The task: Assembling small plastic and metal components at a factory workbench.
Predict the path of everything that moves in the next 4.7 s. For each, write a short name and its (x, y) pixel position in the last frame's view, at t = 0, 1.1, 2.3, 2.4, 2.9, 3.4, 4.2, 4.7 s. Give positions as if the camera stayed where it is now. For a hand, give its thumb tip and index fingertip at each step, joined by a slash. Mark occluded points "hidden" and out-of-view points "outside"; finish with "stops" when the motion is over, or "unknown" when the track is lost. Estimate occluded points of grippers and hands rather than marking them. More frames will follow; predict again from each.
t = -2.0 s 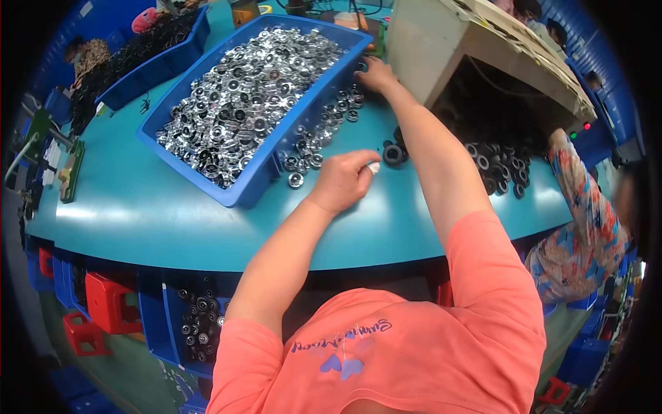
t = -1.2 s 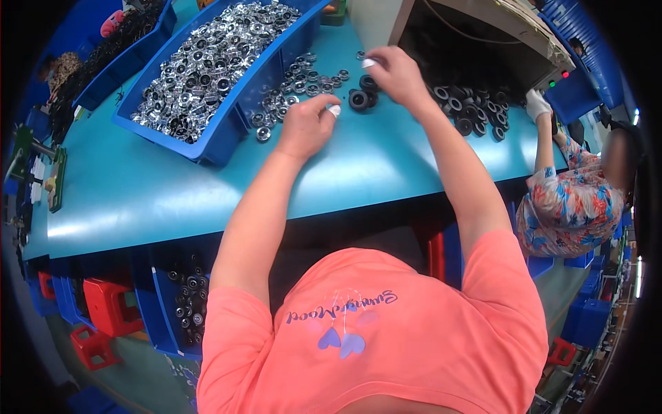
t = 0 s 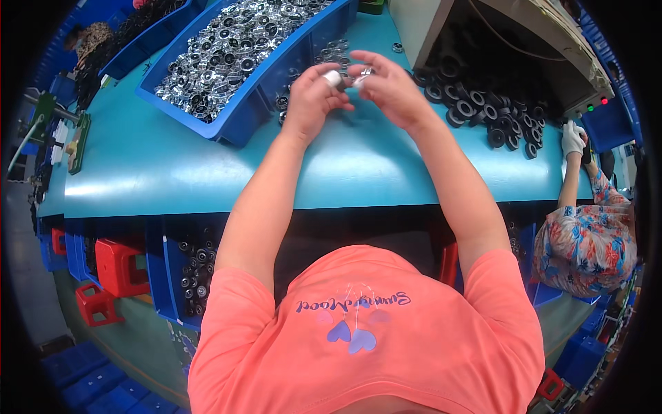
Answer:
chrome wheel hub: (365, 73) (348, 81) (341, 84) (341, 85) (338, 83) (334, 81) (338, 80) (346, 84)
left hand: (330, 77)/(339, 67) (324, 76)/(347, 68) (342, 85)/(346, 73) (342, 85)/(346, 74) (341, 82)/(345, 70) (336, 79)/(341, 66) (350, 93)/(342, 61) (359, 101)/(349, 74)
right hand: (357, 81)/(351, 58) (351, 93)/(346, 74) (351, 91)/(343, 80) (351, 91)/(343, 80) (350, 86)/(341, 78) (350, 88)/(339, 75) (359, 79)/(345, 72) (379, 64)/(372, 60)

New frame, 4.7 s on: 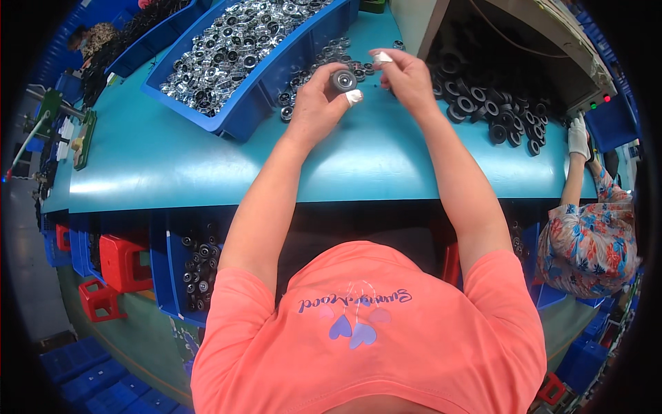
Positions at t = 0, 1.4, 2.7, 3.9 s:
black rubber tire: hidden (393, 75) (332, 88) (330, 82)
chrome wheel hub: hidden hidden (368, 67) (354, 61)
left hand: (358, 96)/(348, 69) (205, 285)/(187, 265) (360, 99)/(337, 75) (340, 87)/(336, 67)
right hand: (377, 59)/(371, 56) (382, 84)/(378, 66) (372, 74)/(369, 63) (362, 71)/(349, 52)

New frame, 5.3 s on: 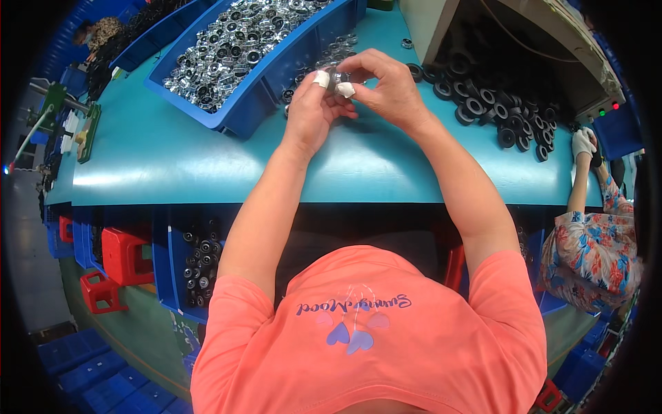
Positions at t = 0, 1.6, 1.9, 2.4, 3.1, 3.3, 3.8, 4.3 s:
chrome wheel hub: (340, 78) (324, 82) (333, 76) (332, 81) (342, 82) (342, 81) (343, 83) (336, 83)
left hand: (318, 74)/(342, 74) (322, 78)/(324, 66) (329, 79)/(331, 63) (336, 84)/(335, 64) (346, 95)/(340, 65) (353, 98)/(345, 68) (352, 99)/(345, 70) (350, 100)/(336, 73)
right hand: (348, 85)/(344, 70) (335, 91)/(331, 77) (349, 80)/(343, 69) (350, 86)/(340, 74) (346, 84)/(343, 74) (347, 82)/(343, 76) (345, 81)/(343, 77) (378, 60)/(374, 58)

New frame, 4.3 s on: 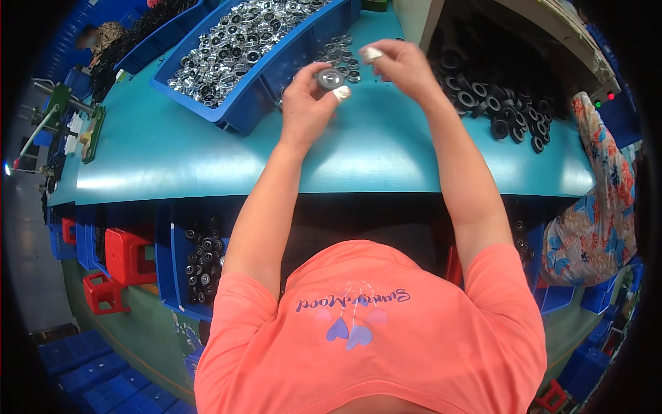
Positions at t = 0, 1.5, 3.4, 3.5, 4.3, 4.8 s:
black rubber tire: hidden (340, 71) (332, 70) (332, 70) (330, 70) (325, 71)
chrome wheel hub: hidden (378, 66) (338, 74) (338, 73) (333, 72) (329, 72)
left hand: (344, 94)/(331, 69) (351, 81)/(340, 58) (337, 70)/(344, 62) (336, 70)/(342, 62) (332, 69)/(335, 58) (327, 68)/(331, 61)
right hand: (370, 57)/(367, 56) (379, 74)/(375, 60) (348, 77)/(340, 58) (349, 75)/(342, 56) (339, 76)/(338, 65) (337, 79)/(331, 67)

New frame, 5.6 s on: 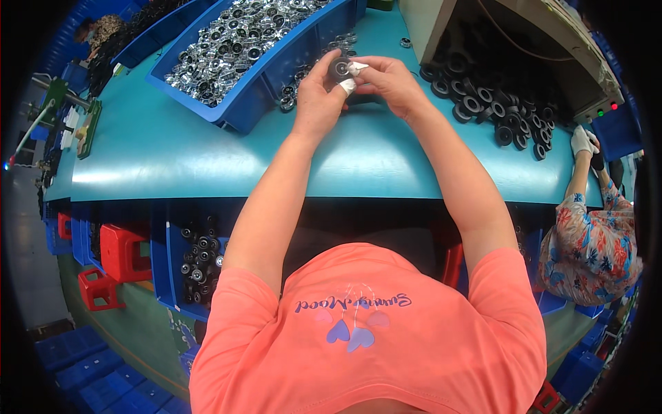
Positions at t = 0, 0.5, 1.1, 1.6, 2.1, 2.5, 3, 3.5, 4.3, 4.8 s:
black rubber tire: (340, 69) (344, 71) (196, 240) hidden hidden hidden hidden hidden hidden hidden
chrome wheel hub: (341, 68) (347, 70) (197, 237) hidden hidden hidden hidden hidden hidden hidden
black rubber tire: (428, 72) (428, 72) (430, 73) (363, 64) (339, 77) (337, 75) (326, 75) (327, 70) stops
chrome wheel hub: hidden hidden hidden hidden hidden hidden (363, 73) (358, 64) (347, 69) (341, 68)
left hand: (353, 83)/(340, 54) (356, 87)/(347, 61) (214, 247)/(193, 234) (324, 108)/(334, 102) (314, 59)/(346, 59) (313, 61)/(346, 56) (325, 69)/(332, 61) (306, 62)/(346, 63) (308, 63)/(341, 61) (314, 65)/(339, 62)
right hand: (353, 71)/(346, 64) (357, 71)/(351, 68) (436, 85)/(429, 66) (369, 83)/(364, 56) (354, 85)/(347, 71) (359, 86)/(351, 72) (361, 81)/(354, 70) (363, 66)/(356, 58) (349, 78)/(342, 60) (353, 72)/(341, 59)

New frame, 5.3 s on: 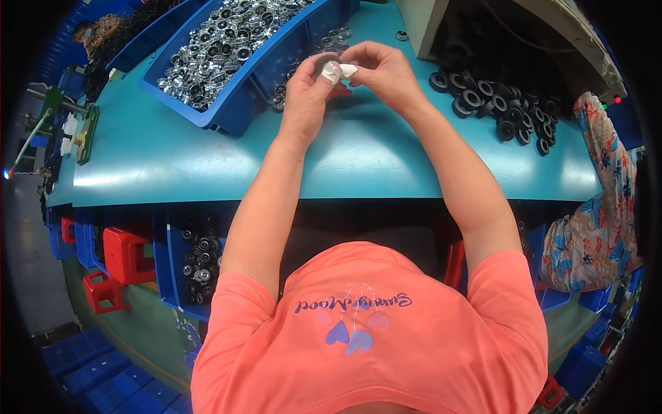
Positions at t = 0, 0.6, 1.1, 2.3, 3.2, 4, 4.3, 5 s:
left hand: (331, 65)/(338, 56) (322, 66)/(326, 56) (324, 68)/(327, 55) (343, 84)/(347, 56) (350, 84)/(339, 57) (349, 87)/(332, 71) (345, 82)/(325, 66) (195, 231)/(182, 213)
right hand: (344, 69)/(339, 60) (334, 74)/(327, 73) (339, 74)/(332, 68) (343, 70)/(336, 66) (348, 66)/(338, 64) (350, 71)/(341, 75) (412, 43)/(421, 50) (438, 53)/(447, 48)

